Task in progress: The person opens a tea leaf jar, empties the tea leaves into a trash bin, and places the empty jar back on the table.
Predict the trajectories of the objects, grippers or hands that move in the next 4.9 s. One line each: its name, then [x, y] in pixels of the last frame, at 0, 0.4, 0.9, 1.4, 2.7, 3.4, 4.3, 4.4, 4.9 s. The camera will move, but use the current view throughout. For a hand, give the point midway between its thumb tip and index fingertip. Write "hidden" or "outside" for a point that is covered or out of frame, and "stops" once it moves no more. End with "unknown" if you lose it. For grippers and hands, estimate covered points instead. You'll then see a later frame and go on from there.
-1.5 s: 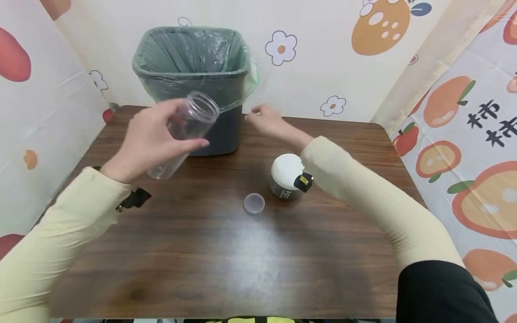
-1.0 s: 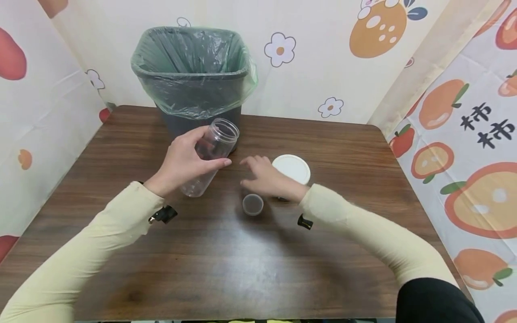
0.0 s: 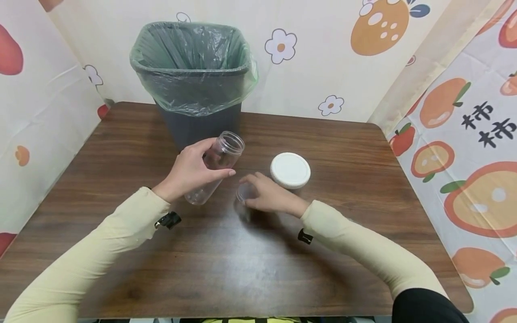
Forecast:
tall clear plastic jar: [215, 168] [218, 167] [227, 166] [232, 162] [237, 155] stops
small translucent lid: [246, 192] [262, 147] [259, 150] [259, 150] [264, 148] [268, 153] [270, 153] [271, 153] [277, 154]
left hand: [227, 163] [232, 162] [243, 164] [248, 161] [250, 153] [254, 157] [255, 159] [256, 159] [260, 155]
right hand: [243, 192] [259, 148] [259, 150] [258, 150] [271, 145] [271, 154] [272, 154] [272, 153] [283, 149]

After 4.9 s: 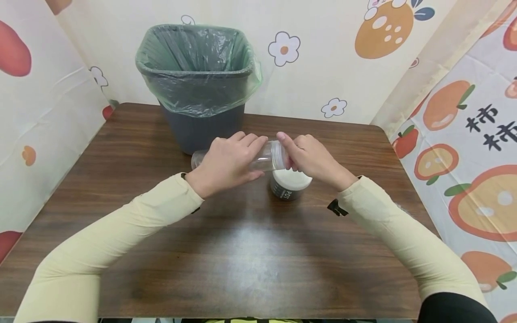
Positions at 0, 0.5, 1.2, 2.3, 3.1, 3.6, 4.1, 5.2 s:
tall clear plastic jar: [242, 158] [246, 157] [244, 151] [244, 174] [243, 172] [244, 167] stops
small translucent lid: [279, 155] [276, 151] [274, 148] [248, 147] stops
left hand: [262, 156] [261, 155] [261, 152] [252, 157] [251, 157] [235, 152] [269, 195] [289, 179]
right hand: [285, 151] [275, 153] [271, 150] [240, 146] [239, 149] [249, 143] [283, 144] [283, 170]

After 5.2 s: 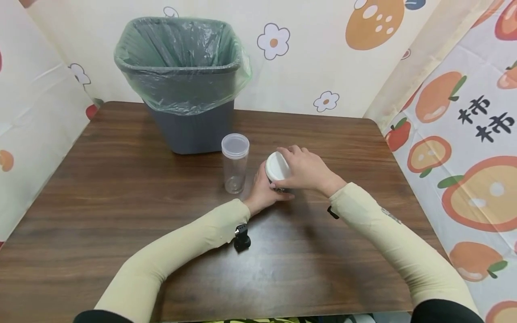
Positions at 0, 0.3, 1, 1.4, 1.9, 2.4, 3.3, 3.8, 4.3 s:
wide white screw lid: [279, 167] [280, 167] [293, 172] [293, 174] [295, 174] [296, 175] [296, 172] [294, 176] [296, 176]
left hand: [281, 176] [283, 175] [290, 177] [287, 179] [288, 179] [289, 180] [293, 177] [290, 180] [289, 181]
right hand: [275, 168] [277, 167] [287, 167] [286, 171] [291, 172] [291, 171] stops

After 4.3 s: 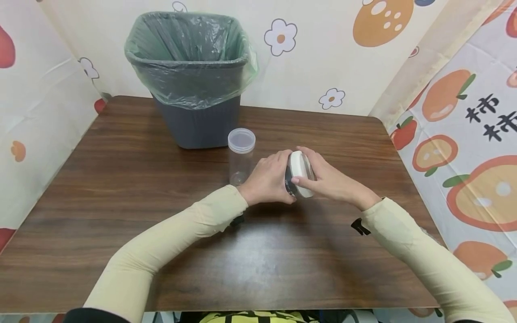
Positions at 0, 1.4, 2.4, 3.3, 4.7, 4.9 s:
right hand: [297, 163] [296, 168] [300, 169] [301, 166] [298, 184] [302, 182]

